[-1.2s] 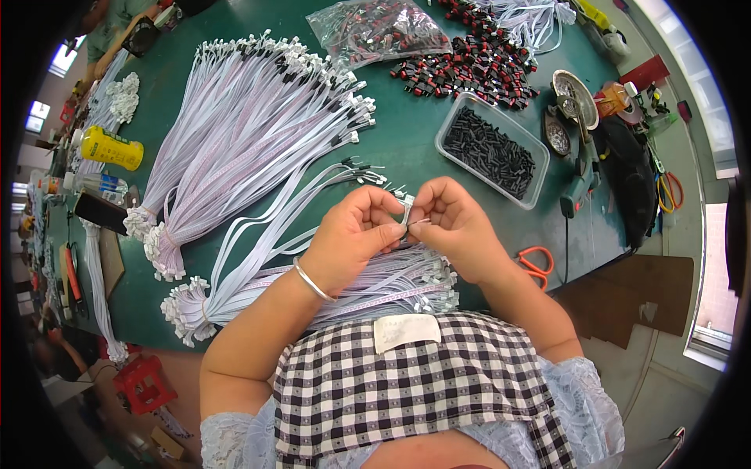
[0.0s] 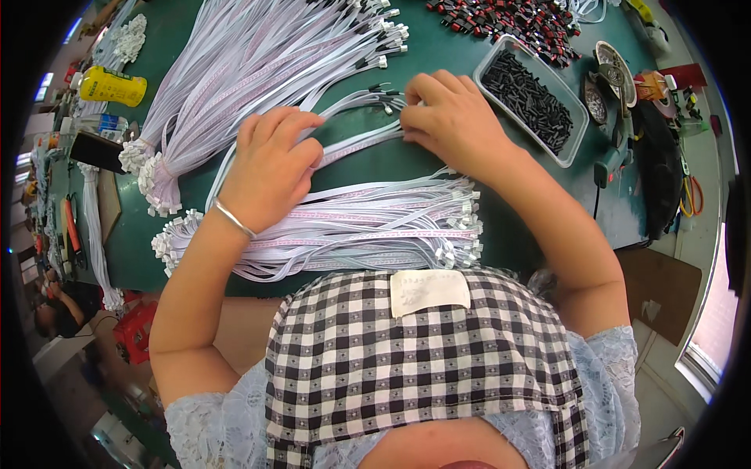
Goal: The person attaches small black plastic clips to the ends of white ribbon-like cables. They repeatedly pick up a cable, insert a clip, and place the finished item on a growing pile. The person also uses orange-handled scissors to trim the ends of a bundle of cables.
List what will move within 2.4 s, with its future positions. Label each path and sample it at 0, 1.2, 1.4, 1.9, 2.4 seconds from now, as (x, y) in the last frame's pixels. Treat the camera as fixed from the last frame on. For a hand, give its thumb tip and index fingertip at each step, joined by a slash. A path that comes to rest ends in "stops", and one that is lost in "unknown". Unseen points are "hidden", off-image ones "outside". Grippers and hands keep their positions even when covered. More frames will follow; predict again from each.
single white ribbon cable: (346, 147) (354, 122) stops
bundle of white ribbon cables: (352, 225) (370, 216) (367, 171) (342, 134) (362, 201)
left hand: (301, 167)/(308, 159) (347, 215)/(364, 180) (340, 155)/(348, 124) (339, 96)/(344, 63) (398, 176)/(399, 157)
right hand: (410, 134)/(409, 124) (443, 259)/(455, 179) (453, 259)/(465, 179) (425, 264)/(406, 218) (496, 181)/(490, 149)

